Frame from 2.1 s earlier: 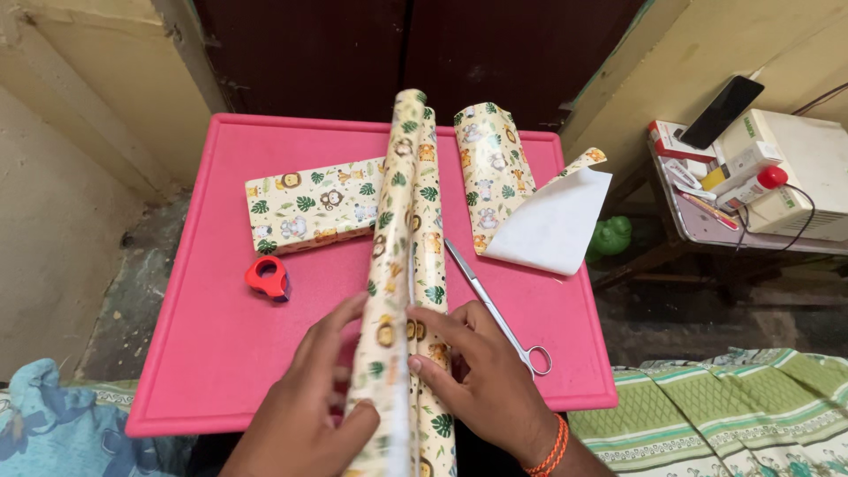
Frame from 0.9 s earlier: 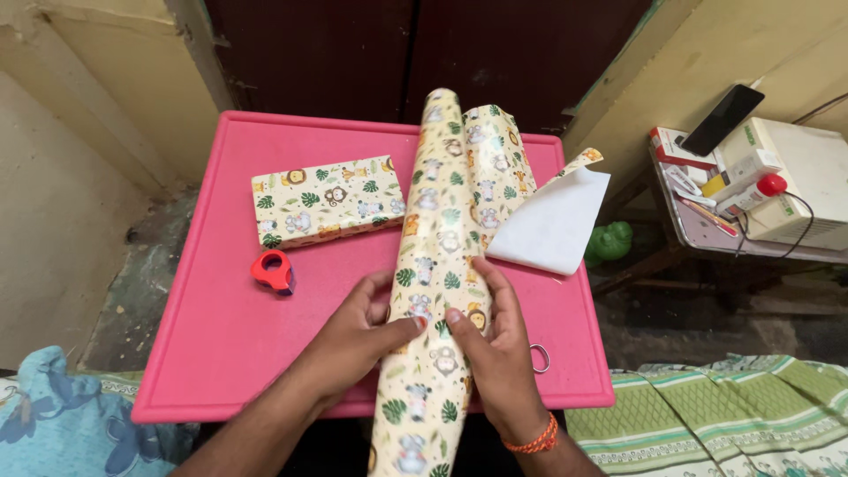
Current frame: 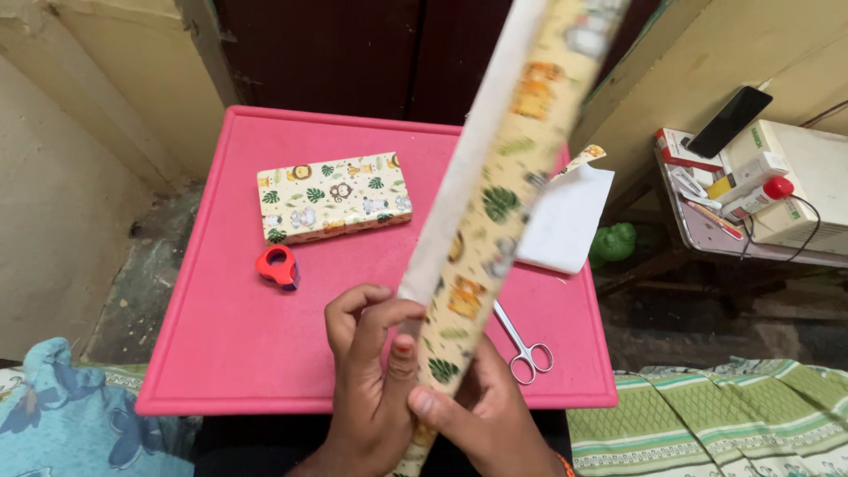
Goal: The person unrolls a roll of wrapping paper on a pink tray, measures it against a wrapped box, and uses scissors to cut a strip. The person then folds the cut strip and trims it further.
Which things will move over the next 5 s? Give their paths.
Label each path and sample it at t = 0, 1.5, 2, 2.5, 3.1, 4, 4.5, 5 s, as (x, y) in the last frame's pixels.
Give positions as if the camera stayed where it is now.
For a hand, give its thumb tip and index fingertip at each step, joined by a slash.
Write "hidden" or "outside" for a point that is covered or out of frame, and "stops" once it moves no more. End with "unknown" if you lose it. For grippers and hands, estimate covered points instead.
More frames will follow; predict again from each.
roll of animal-print wrapping paper: (493, 225) (596, 263) (677, 412) stops
cut strip of animal-print wrapping paper: (559, 219) (559, 219) (559, 219) (559, 219) (554, 203) (410, 301) (376, 313) (347, 307)
gift-wrapped box: (333, 197) (333, 197) (333, 197) (321, 185) (311, 198) stops
left hand: (414, 342)/(407, 300) (519, 465)/(513, 438) (390, 339)/(377, 281) (311, 234)/(312, 179) (446, 314)/(431, 214) (332, 324)/(336, 287) (350, 385)/(349, 337) (268, 346)/(255, 350)
right hand: (432, 392)/(424, 328) (560, 352)/(556, 308) (755, 429)/(783, 408) (677, 382)/(705, 349) (595, 214)/(606, 208) (558, 230)/(582, 188) (484, 337)/(482, 288) (460, 278)/(480, 275)

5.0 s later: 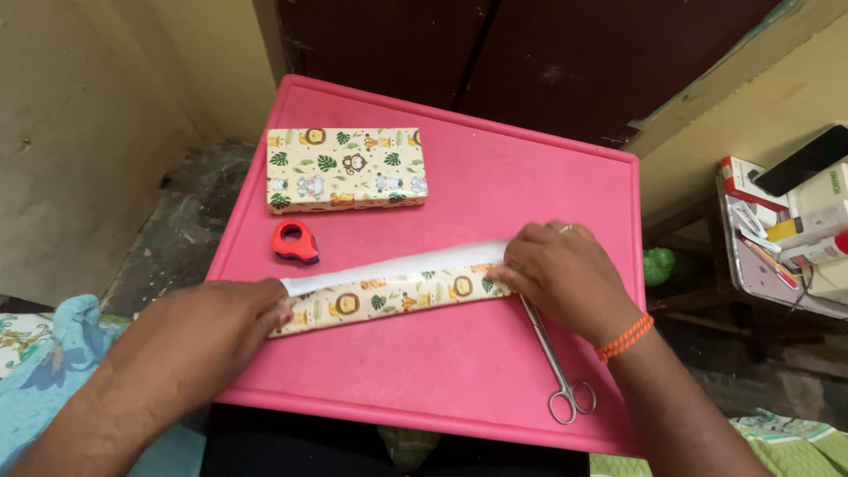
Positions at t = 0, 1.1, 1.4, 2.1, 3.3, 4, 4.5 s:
cut strip of animal-print wrapping paper: (371, 290) (352, 282) (346, 276) (346, 277) (368, 275) (363, 283) (374, 279)
left hand: (281, 317)/(266, 318) (311, 329)/(339, 283) (399, 360)/(384, 282) (402, 376)/(387, 279) (399, 382)/(389, 281) (342, 392)/(303, 282) (220, 333)/(202, 277)
right hand: (494, 275)/(515, 274) (478, 239)/(498, 233) (476, 237)/(497, 230) (483, 232)/(496, 220) (405, 354)/(427, 252) (508, 310)/(549, 229) (513, 302)/(559, 227)

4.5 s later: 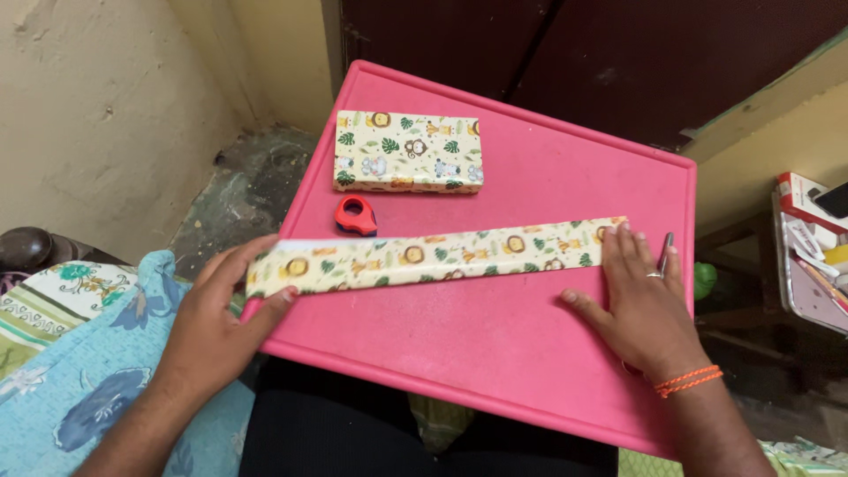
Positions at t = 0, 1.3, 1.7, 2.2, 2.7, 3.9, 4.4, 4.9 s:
cut strip of animal-print wrapping paper: (440, 257) (449, 277) (446, 267) (371, 257) (425, 268) (414, 269) (418, 265) (421, 249)
left hand: (288, 297)/(275, 244) (406, 345)/(408, 305) (408, 344)/(412, 301) (337, 336)/(341, 293) (397, 356)/(395, 298) (284, 363)/(289, 325) (219, 349)/(222, 325) (307, 325)/(300, 258)
right hand: (559, 298)/(612, 228) (503, 365)/(530, 269) (437, 391)/(462, 292) (574, 316)/(609, 262) (411, 399)/(431, 293) (567, 285)/(597, 252) (571, 280)/(601, 245) (563, 275)/(589, 229)

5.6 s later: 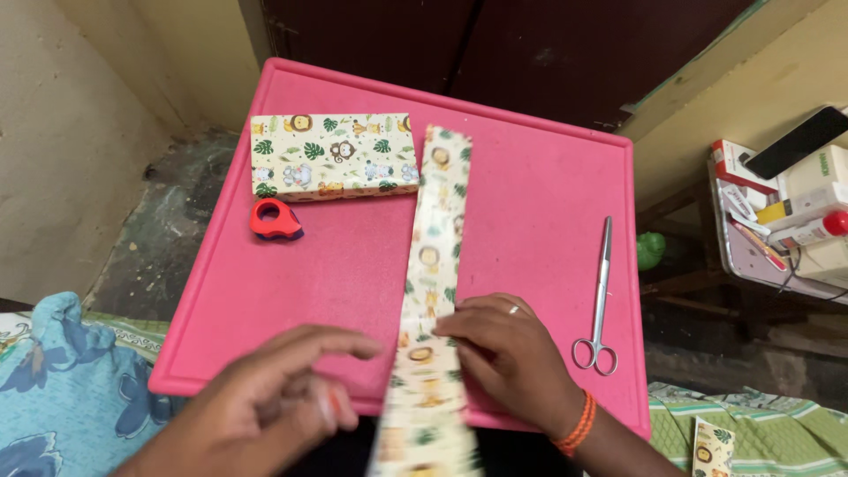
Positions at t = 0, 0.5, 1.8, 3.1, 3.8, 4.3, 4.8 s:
cut strip of animal-print wrapping paper: (429, 311) (459, 264) (450, 278) (454, 281) (463, 286) (468, 281) (481, 283)
steel scissors: (600, 298) (600, 298) (600, 298) (600, 298) (600, 298) (600, 298) (628, 296)
left hand: (348, 414)/(370, 349) (425, 346)/(433, 312) (446, 318)/(442, 236) (457, 324)/(467, 226) (467, 346)/(480, 234) (462, 369)/(482, 230) (522, 372)/(527, 289)
right hand: (453, 350)/(442, 328) (477, 336)/(490, 291) (468, 349)/(459, 307) (455, 395)/(436, 368) (472, 415)/(460, 386) (523, 394)/(520, 370) (637, 353)/(655, 338)

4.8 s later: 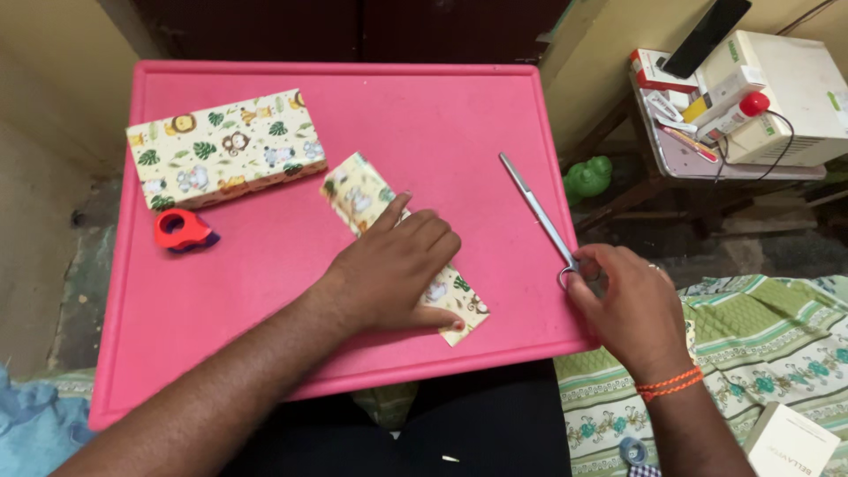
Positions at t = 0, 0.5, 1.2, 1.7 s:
cut strip of animal-print wrapping paper: (401, 248) (423, 253) (388, 293) (389, 297)
steel scissors: (547, 227) (562, 251) (540, 374) (544, 382)
left hand: (457, 322)/(449, 243) (440, 246)/(450, 214) (464, 306)/(445, 252) (459, 309)/(439, 267)
right hand: (562, 278)/(577, 260) (589, 312)/(584, 302) (611, 445)/(537, 434) (613, 455)/(538, 444)

